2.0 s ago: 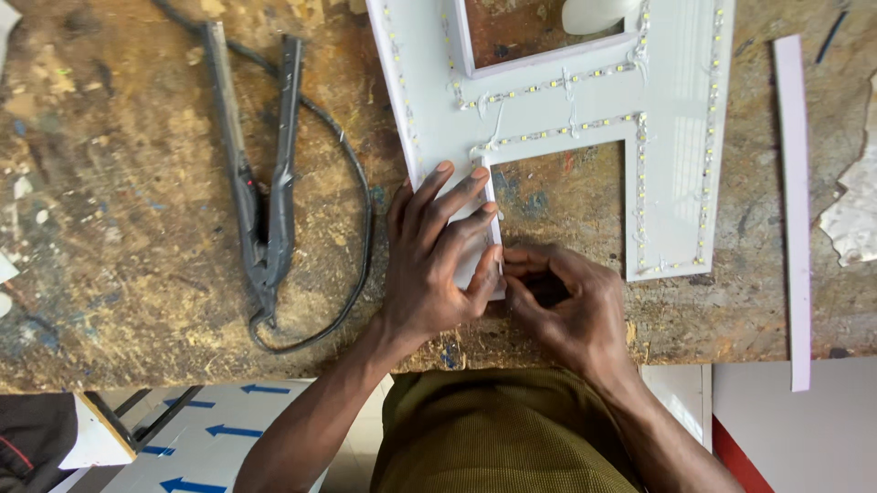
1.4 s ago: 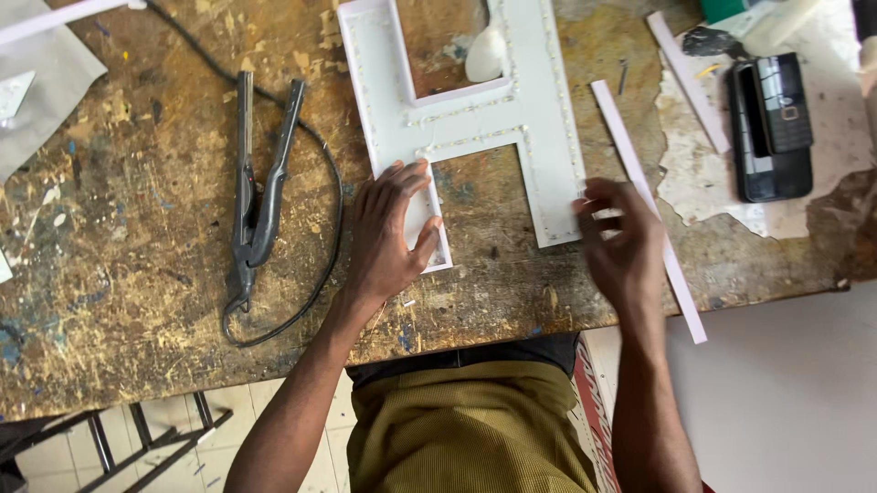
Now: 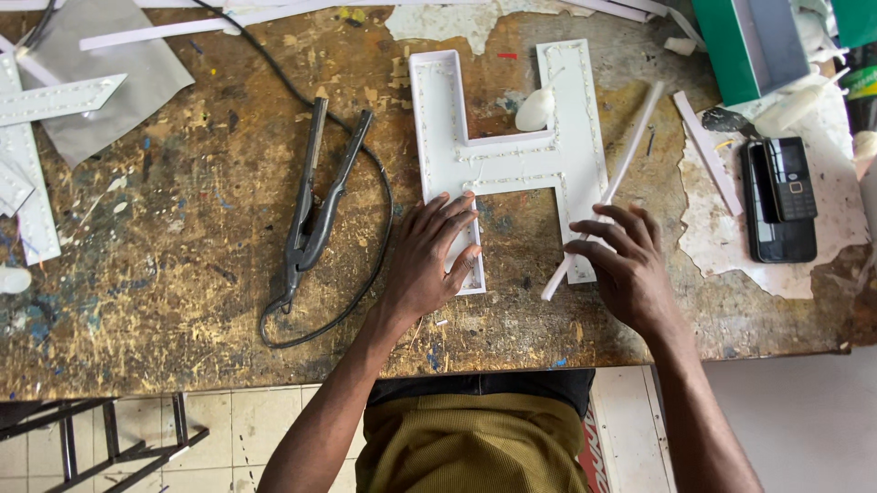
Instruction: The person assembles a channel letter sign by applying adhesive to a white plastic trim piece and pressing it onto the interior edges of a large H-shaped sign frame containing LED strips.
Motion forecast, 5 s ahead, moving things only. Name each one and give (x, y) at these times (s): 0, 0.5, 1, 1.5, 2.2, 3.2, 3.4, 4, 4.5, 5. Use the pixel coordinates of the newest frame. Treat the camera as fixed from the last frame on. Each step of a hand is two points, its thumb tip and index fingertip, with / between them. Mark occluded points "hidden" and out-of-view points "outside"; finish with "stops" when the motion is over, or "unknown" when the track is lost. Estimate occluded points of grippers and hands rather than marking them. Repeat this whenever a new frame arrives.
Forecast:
long white plastic trim strip: (607, 194) (611, 158) (610, 187) (611, 173) (608, 186) stops
left hand: (478, 249)/(477, 216) (463, 251)/(473, 220) (469, 196)/(472, 186) (472, 197)/(483, 198) (468, 195)/(476, 194) (463, 190)/(479, 172) (464, 189)/(479, 173) (469, 182)/(481, 174) stops
right hand: (585, 249)/(563, 250) (542, 180)/(527, 173) (524, 191)/(513, 189) (538, 194)/(522, 197) (529, 192)/(516, 193) stops

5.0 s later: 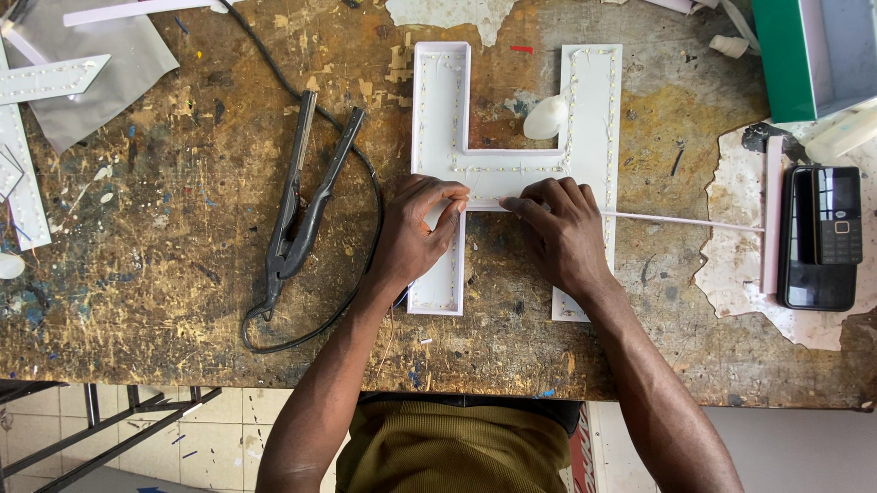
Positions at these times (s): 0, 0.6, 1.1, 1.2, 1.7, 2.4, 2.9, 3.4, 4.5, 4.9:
left hand: (460, 199)/(471, 189) (460, 197)/(471, 191) (461, 198)/(471, 191) (462, 198)/(472, 191) (463, 198)/(471, 191) (467, 200)/(477, 201) (463, 201)/(478, 207) (464, 198)/(475, 198) (463, 202)/(478, 207) (464, 204)/(477, 208)
right hand: (524, 212)/(507, 207) (527, 211)/(507, 207) (529, 211)/(507, 205) (530, 212)/(507, 205) (527, 211)/(507, 206) (526, 212)/(508, 210) (505, 233)/(486, 228) (490, 228)/(487, 224) (503, 229)/(493, 218) (507, 229)/(495, 225)

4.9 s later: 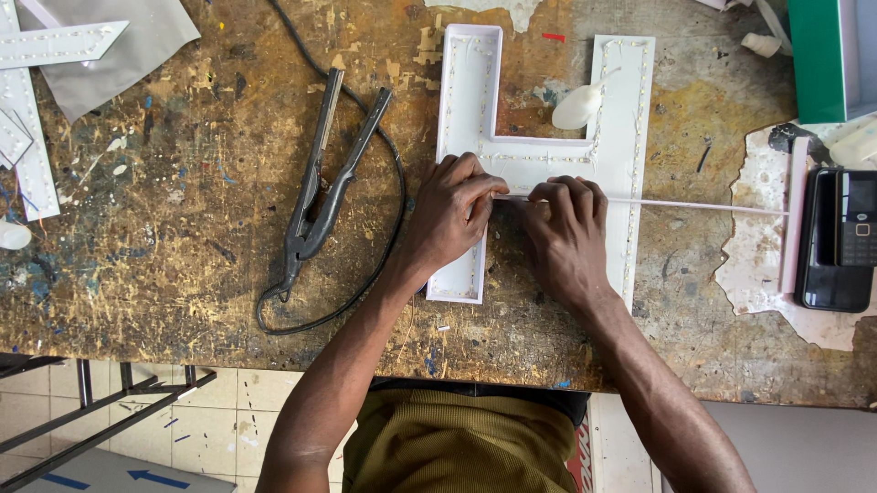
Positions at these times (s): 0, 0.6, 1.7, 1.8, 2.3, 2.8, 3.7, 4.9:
long white plastic trim strip: (639, 201) (649, 199) (648, 199) (649, 199) (648, 199) (665, 193) (680, 144) (643, 153)
white glue squeeze bottle: (577, 107) (577, 107) (577, 107) (577, 107) (577, 107) (583, 103) (605, 153) (571, 173)
right hand: (530, 219)/(518, 215) (562, 206)/(545, 196) (561, 201)/(545, 199) (561, 200)/(546, 200) (552, 205)/(545, 192) (575, 120)/(583, 80) (585, 142)/(590, 142) (535, 181)/(553, 154)

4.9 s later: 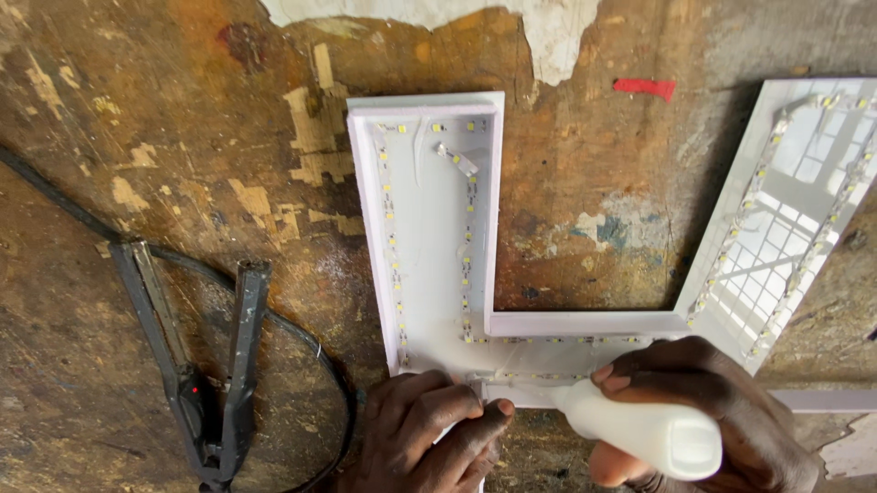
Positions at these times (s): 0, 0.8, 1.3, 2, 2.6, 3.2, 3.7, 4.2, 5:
long white plastic trim strip: (795, 400) (596, 395) outside (792, 481) (809, 483) (802, 485) (805, 492) outside (799, 471)
white glue squeeze bottle: (637, 426) (735, 415) outside (573, 283) stops
left hand: (486, 419)/(502, 407) (504, 425)/(504, 402) (495, 437)/(504, 442) (484, 418)/(501, 425) (485, 408)/(503, 414) (472, 426)/(510, 436) (501, 435)/(512, 440) (505, 442)/(518, 450) (555, 423)/(570, 431)
right hand: (569, 444)/(608, 389) (723, 452)/(726, 384) outside (660, 461)/outside (630, 430)/(620, 428) (626, 410)/(618, 422) (633, 423)/(620, 436) (634, 416)/(619, 433) (634, 414)/(619, 431)

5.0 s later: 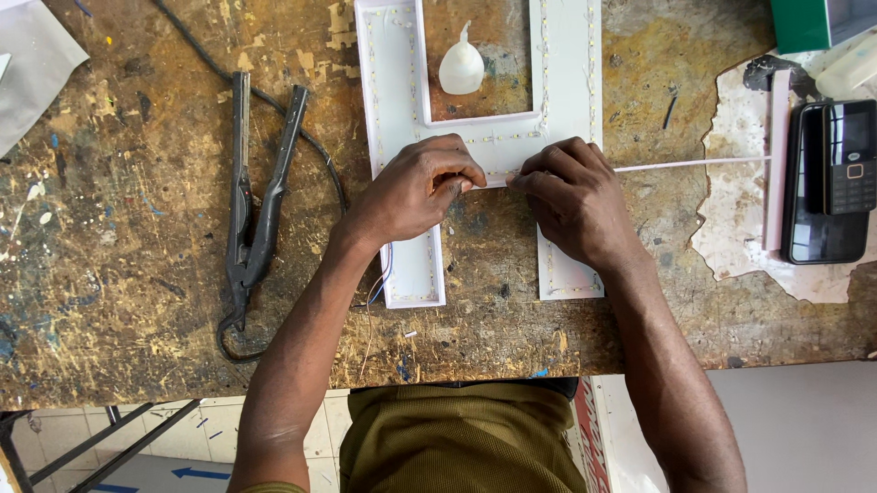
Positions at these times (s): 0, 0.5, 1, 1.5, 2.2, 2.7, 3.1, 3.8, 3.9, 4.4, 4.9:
long white plastic trim strip: (619, 170) (650, 166) (658, 166) (658, 171) (650, 168) (648, 168) (649, 169) (648, 169) (649, 169) (639, 171) (586, 170)
white glue squeeze bottle: (460, 66) (460, 66) (460, 66) (460, 66) (460, 66) (460, 66) (460, 66) (460, 66) (460, 66) (460, 66) (573, 76)
left hand: (471, 177)/(481, 182) (471, 178)/(480, 189) (470, 174)/(491, 183) (469, 174)/(492, 183) (468, 176)/(494, 183) (470, 175)/(494, 181) (471, 174)/(493, 183) (457, 185)/(512, 185) (457, 186)/(512, 185) (463, 182)/(513, 184) (465, 196)/(511, 179)
right hand: (527, 182)/(518, 190) (551, 174)/(540, 174) (560, 175)/(550, 173) (555, 176)/(549, 178) (548, 178)/(542, 173) (545, 178)/(539, 175) (546, 179)/(538, 174) (544, 177)/(539, 176) (543, 177)/(538, 174) (507, 143)/(502, 87) (559, 91)/(558, 36)

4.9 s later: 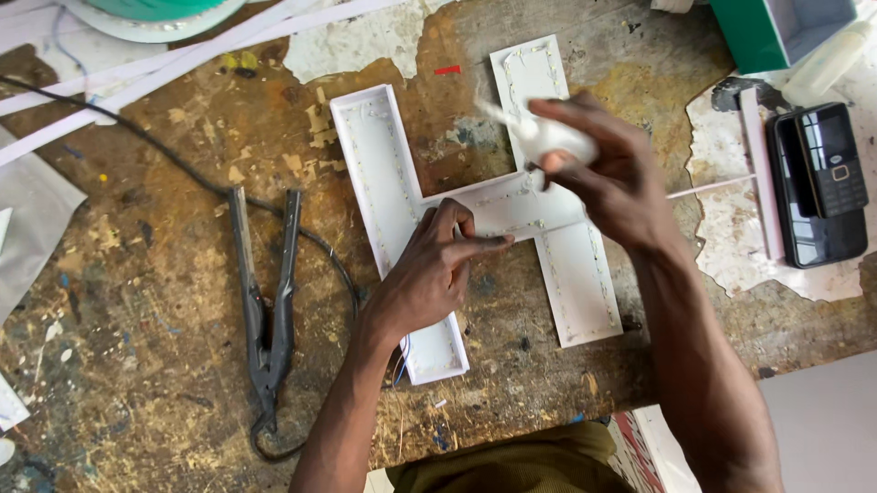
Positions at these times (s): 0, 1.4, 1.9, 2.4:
long white plastic trim strip: (582, 220) (672, 160) (629, 166) (657, 169)
white glue squeeze bottle: (552, 141) (584, 176) (548, 198) (557, 176)
left hand: (470, 262)/(511, 241) (469, 271)/(513, 228) (475, 238)/(478, 224) (467, 249)/(469, 240)
right hand: (544, 167)/(531, 113) (548, 170)/(571, 168) (515, 197)/(534, 182) (532, 184)/(539, 161)

